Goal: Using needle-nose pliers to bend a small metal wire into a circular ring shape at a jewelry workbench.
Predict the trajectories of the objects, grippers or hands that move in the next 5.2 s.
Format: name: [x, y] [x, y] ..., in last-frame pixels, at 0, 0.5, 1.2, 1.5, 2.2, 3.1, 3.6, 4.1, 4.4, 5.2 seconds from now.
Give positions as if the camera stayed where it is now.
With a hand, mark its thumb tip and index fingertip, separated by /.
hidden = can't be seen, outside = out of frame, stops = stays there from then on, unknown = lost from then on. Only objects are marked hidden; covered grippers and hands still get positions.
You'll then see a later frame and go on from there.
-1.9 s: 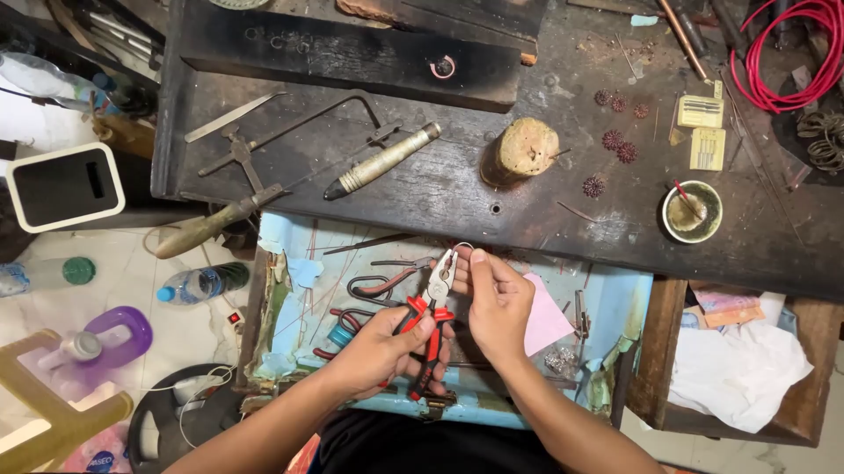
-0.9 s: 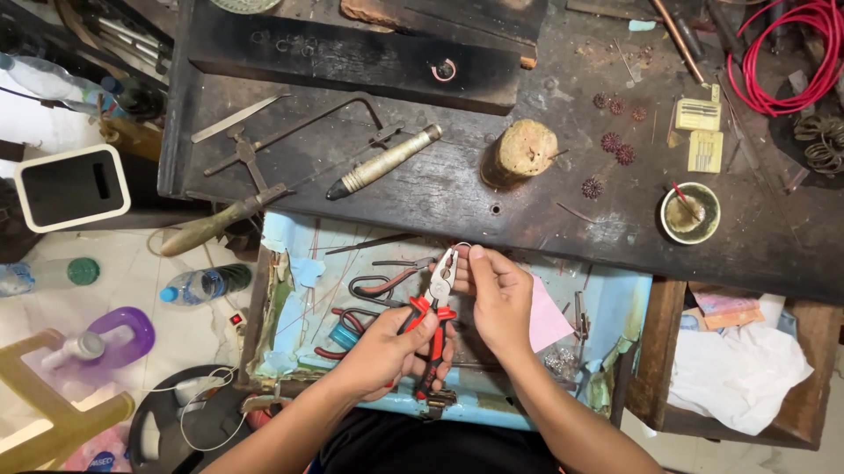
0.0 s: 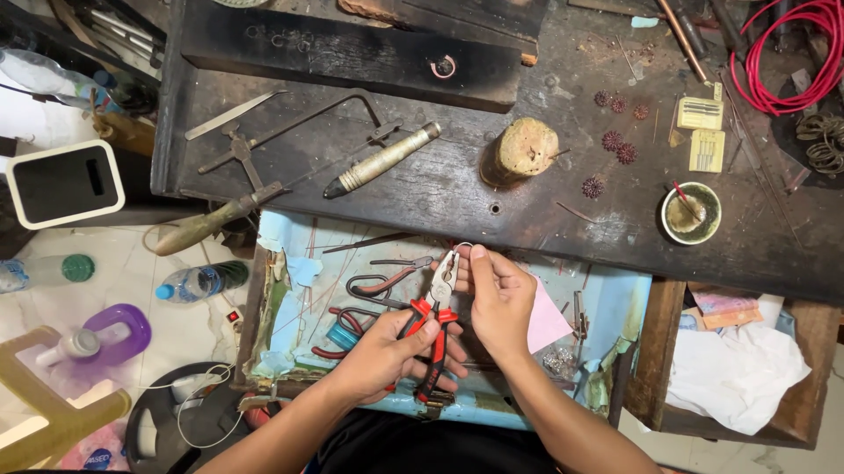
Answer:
red and black handled pliers: [433, 312] [432, 312] [435, 313] [436, 315] [435, 313] [437, 313] [438, 316] [440, 316] [442, 319] [445, 335]
small copper wire ring: [464, 249] [466, 249] [465, 249] [463, 250] [461, 248] [462, 248] [458, 250] [464, 251] [465, 257] [478, 273]
left hand: [440, 324]/[458, 335] [436, 316]/[450, 340] [442, 313]/[455, 341] [443, 315]/[457, 341] [443, 325]/[462, 338] [444, 314]/[455, 340] [445, 314]/[457, 344] [448, 316]/[463, 341] [450, 333]/[472, 333] [452, 354]/[472, 343]
right hand: [477, 248]/[454, 250] [478, 249]/[453, 251] [477, 254]/[451, 257] [474, 254]/[449, 256] [474, 247]/[451, 249] [473, 249]/[449, 251] [470, 250]/[448, 258] [482, 255]/[452, 251] [491, 257]/[455, 252] [487, 278]/[506, 248]

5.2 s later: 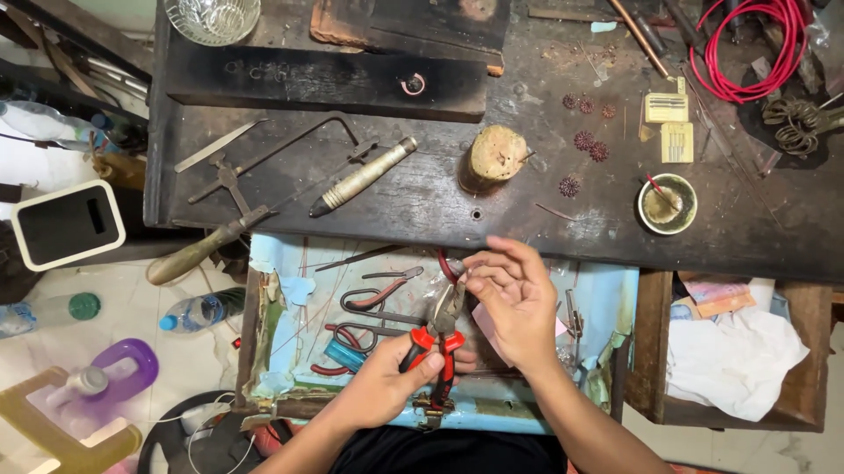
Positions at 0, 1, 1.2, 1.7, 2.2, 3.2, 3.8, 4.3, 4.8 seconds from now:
red and black handled pliers: [435, 340] [437, 332] [438, 333] [437, 333] [436, 334] [421, 324] stops
small copper wire ring: [463, 276] [473, 264] [475, 266] [472, 264] [472, 265] [457, 257] stops
left hand: [442, 357]/[463, 347] [442, 348]/[464, 344] [442, 350]/[463, 348] [442, 351]/[457, 359] [440, 349]/[459, 356] [427, 324]/[435, 352] [431, 322]/[441, 349] stops
right hand: [471, 281]/[487, 251] [491, 259]/[473, 252] [488, 261]/[476, 255] [486, 261]/[475, 254] [486, 262]/[474, 255] [467, 256]/[448, 261] [465, 257]/[445, 259] stops

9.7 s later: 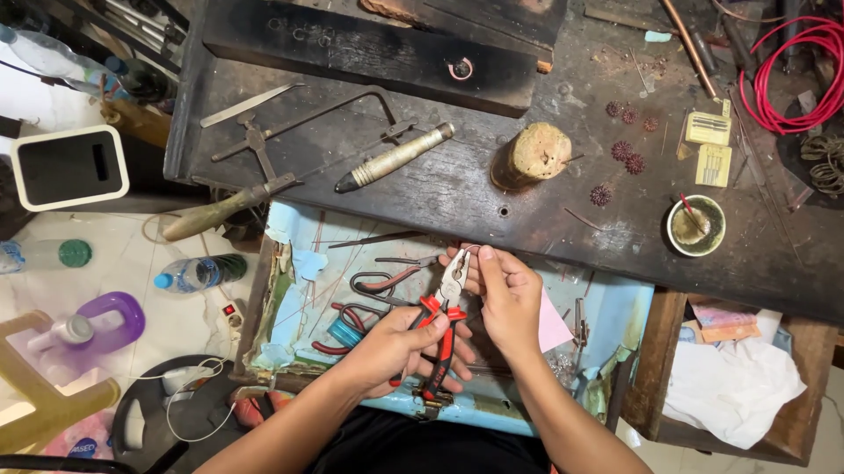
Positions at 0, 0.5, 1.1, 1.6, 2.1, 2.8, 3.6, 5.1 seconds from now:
red and black handled pliers: [442, 311] [445, 311] [451, 314] [453, 313] [450, 312] [449, 311] [449, 317] [451, 328]
left hand: [450, 319]/[467, 338] [454, 312]/[463, 340] [460, 312]/[473, 342] [462, 321]/[482, 333] [459, 318]/[479, 335] [457, 311]/[470, 340] [459, 319]/[473, 347] [459, 343]/[481, 345]
right hand: [484, 249]/[462, 249] [485, 250]/[462, 248] [485, 253]/[459, 251] [495, 252]/[462, 251] [489, 250]/[461, 251] [476, 256]/[455, 247] [491, 259]/[460, 247] [487, 274]/[481, 255]

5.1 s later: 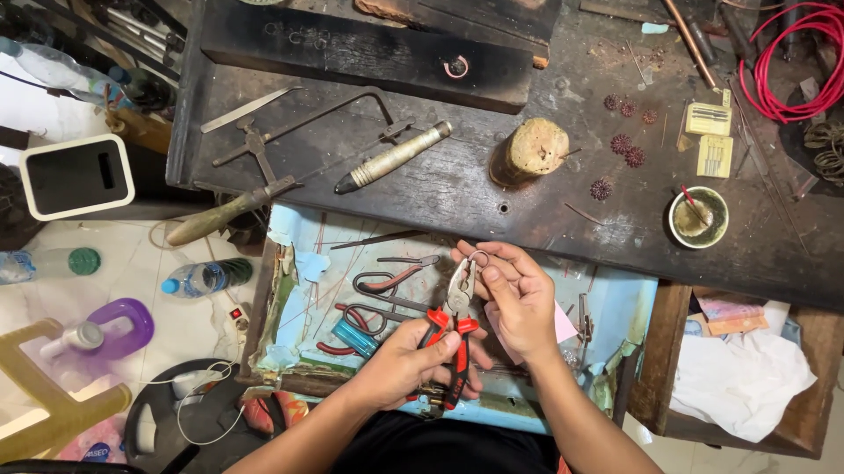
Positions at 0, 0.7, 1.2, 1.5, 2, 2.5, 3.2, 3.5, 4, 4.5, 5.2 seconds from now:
red and black handled pliers: [452, 324] [449, 322] [446, 320] [440, 310] [439, 309] [440, 309] [441, 311] [458, 332] [464, 314] [469, 285] [469, 292]
small copper wire ring: [479, 258] [477, 259] [475, 257] [465, 246] [462, 246] [461, 246] [461, 251] [486, 274] [505, 254] [521, 220] [510, 240]
left hand: [460, 338]/[483, 341] [457, 334]/[475, 350] [453, 324]/[467, 350] [449, 313]/[464, 339] [447, 305]/[459, 340] [448, 304]/[460, 340] [452, 310]/[466, 344] [470, 350]/[496, 349] [471, 336]/[498, 316] [473, 305]/[501, 284] [479, 310]/[500, 302]
right hand: [487, 269]/[481, 251] [486, 268]/[478, 249] [483, 268]/[476, 248] [480, 255]/[458, 243] [470, 249]/[450, 245] [469, 251]/[451, 243] [470, 263]/[452, 240] [494, 280]/[483, 251] [512, 274]/[500, 236] [536, 234]/[542, 185] [514, 254]/[496, 216]

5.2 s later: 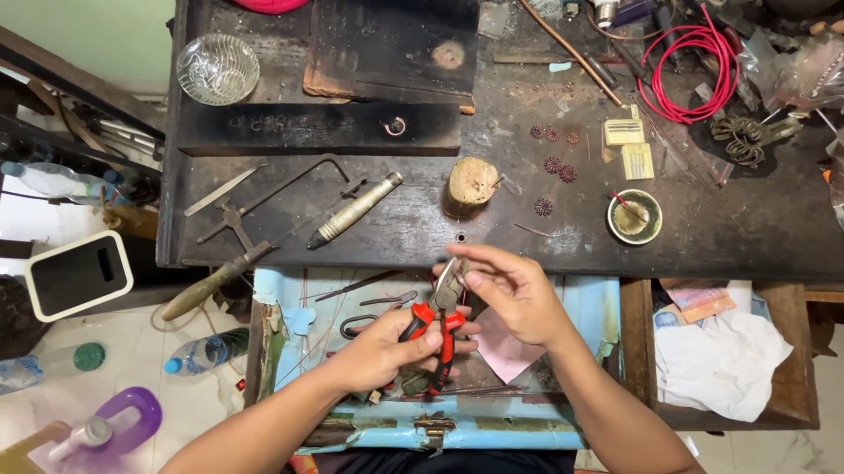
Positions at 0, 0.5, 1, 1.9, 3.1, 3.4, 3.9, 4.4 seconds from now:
red and black handled pliers: [437, 319] [439, 321] [443, 322] [444, 325] [446, 324] [446, 326] [459, 332] [482, 307]
small copper wire ring: [463, 266] [467, 268] [497, 253] [477, 255] [475, 258] [479, 265] [484, 261] [501, 234]
left hand: [444, 333]/[470, 324] [441, 339]/[460, 329] [446, 341]/[468, 328] [450, 344]/[478, 327] [449, 343]/[476, 324] [449, 346]/[476, 322] [464, 349]/[497, 355] [494, 321]/[520, 320]
right hand: [467, 277]/[447, 248] [453, 301]/[445, 251] [482, 266]/[487, 233] [472, 273]/[474, 237] [485, 277]/[476, 240] [493, 266]/[483, 265] [489, 258]/[485, 253] [508, 235]/[503, 230]

